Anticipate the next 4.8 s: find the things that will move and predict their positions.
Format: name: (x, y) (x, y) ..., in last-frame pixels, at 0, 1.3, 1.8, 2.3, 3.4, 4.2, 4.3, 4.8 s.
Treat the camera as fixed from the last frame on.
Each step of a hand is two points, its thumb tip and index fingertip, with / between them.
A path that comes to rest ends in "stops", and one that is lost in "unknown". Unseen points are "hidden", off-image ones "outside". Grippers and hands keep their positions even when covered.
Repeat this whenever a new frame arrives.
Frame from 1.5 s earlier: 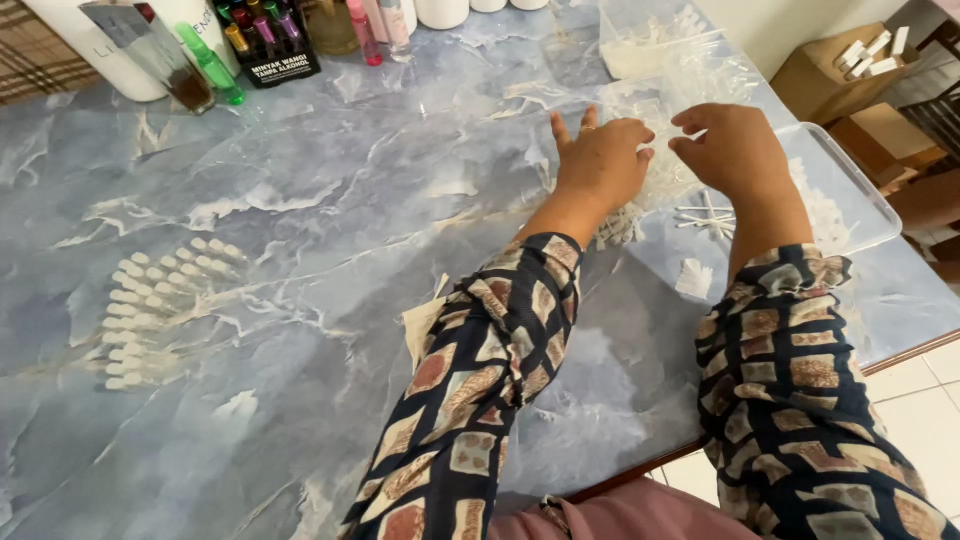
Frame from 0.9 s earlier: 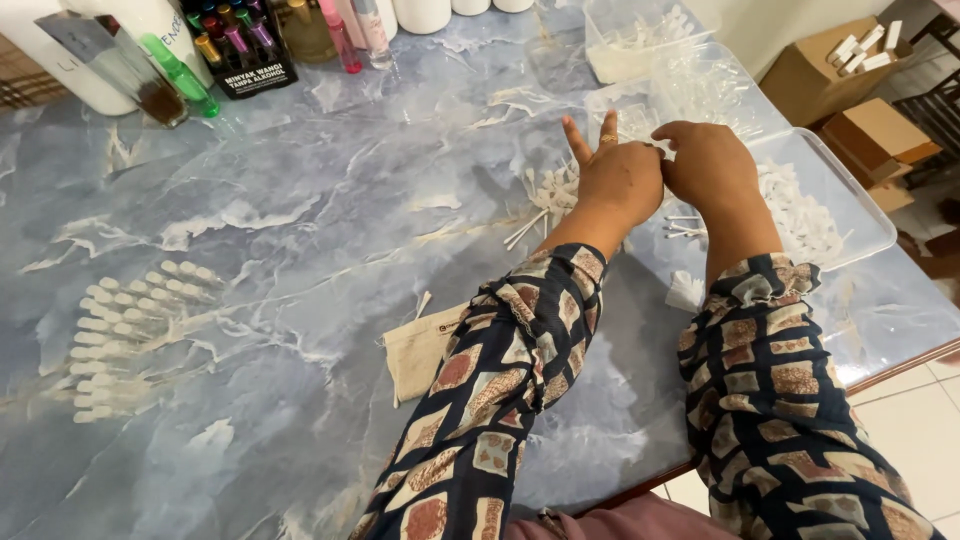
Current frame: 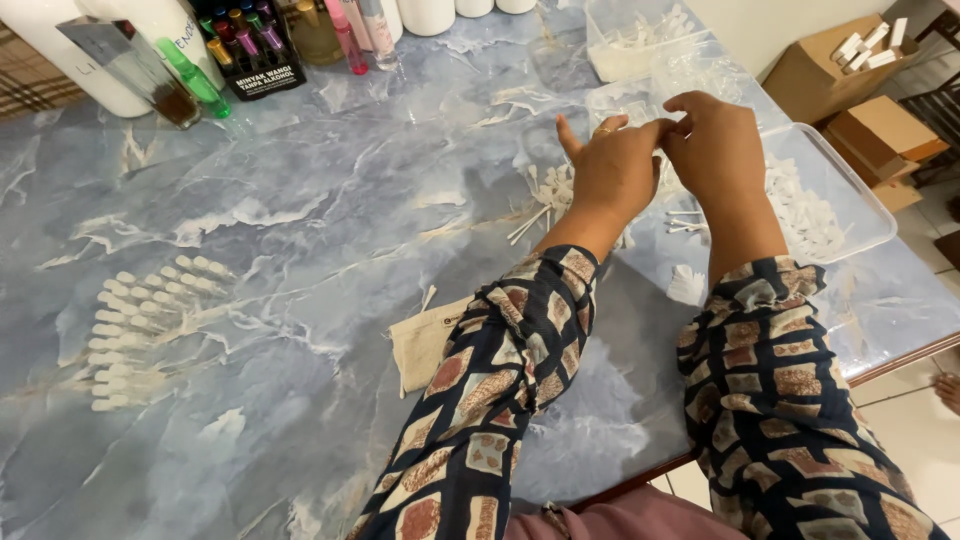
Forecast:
left hand: (643, 155)/(675, 133) (452, 254)/(442, 224) (446, 254)/(430, 221) (439, 255)/(430, 230) (435, 249)/(421, 230) (440, 253)/(420, 223) (441, 253)/(423, 224) (442, 252)/(427, 228)
right hand: (674, 134)/(670, 107) (434, 248)/(433, 215) (451, 256)/(439, 228) (447, 256)/(441, 227) (455, 242)/(454, 234) (443, 253)/(438, 225) stops

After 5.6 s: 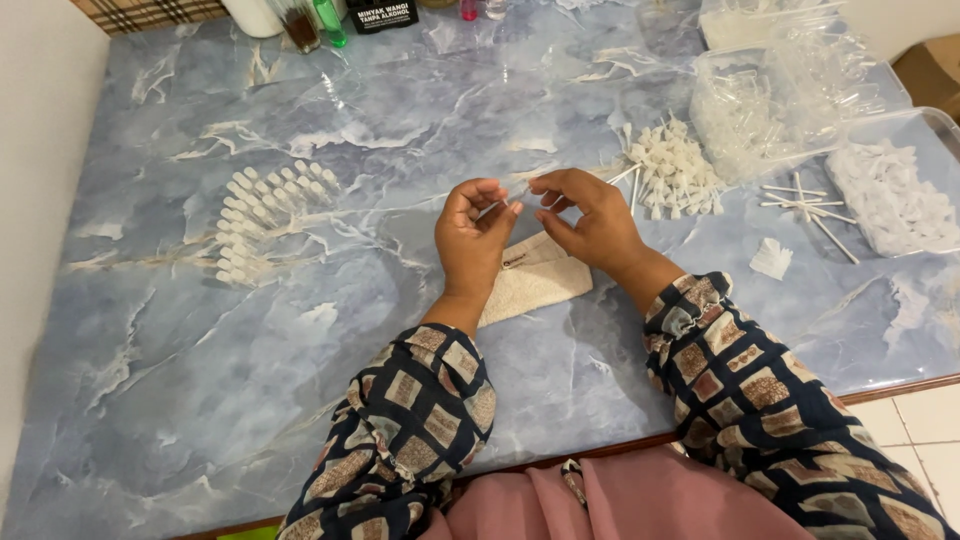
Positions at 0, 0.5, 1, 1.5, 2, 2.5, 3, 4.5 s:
left hand: (520, 205)/(495, 184) (533, 207)/(512, 180) (528, 209)/(511, 179) (520, 203)/(505, 183) (536, 215)/(519, 187) (519, 208)/(502, 183) (533, 213)/(522, 187) (525, 208)/(517, 182)

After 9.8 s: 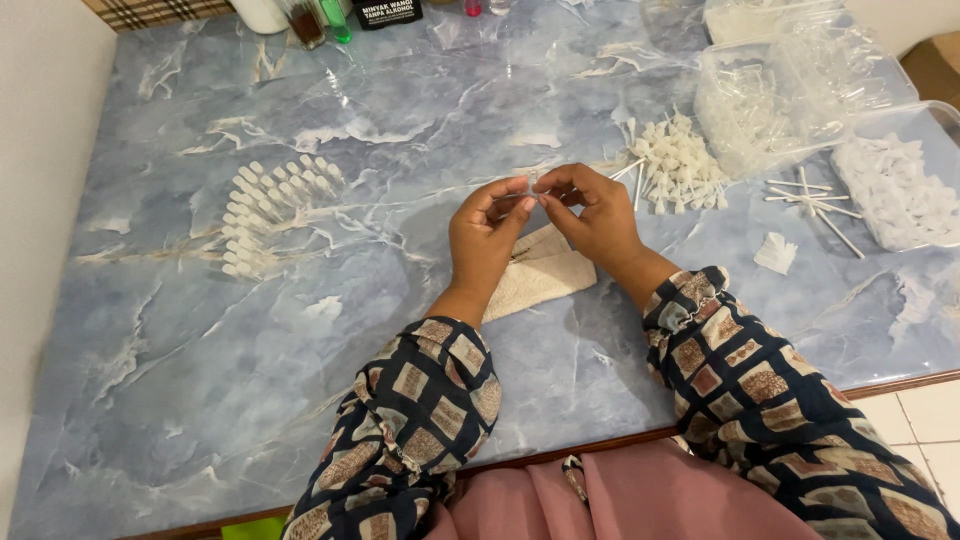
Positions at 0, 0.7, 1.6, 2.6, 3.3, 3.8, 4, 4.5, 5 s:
right hand: (541, 196)/(543, 182) (538, 197)/(543, 177) (546, 189)/(552, 166) (540, 194)/(546, 176) (544, 190)/(549, 160) (536, 195)/(547, 161) stops

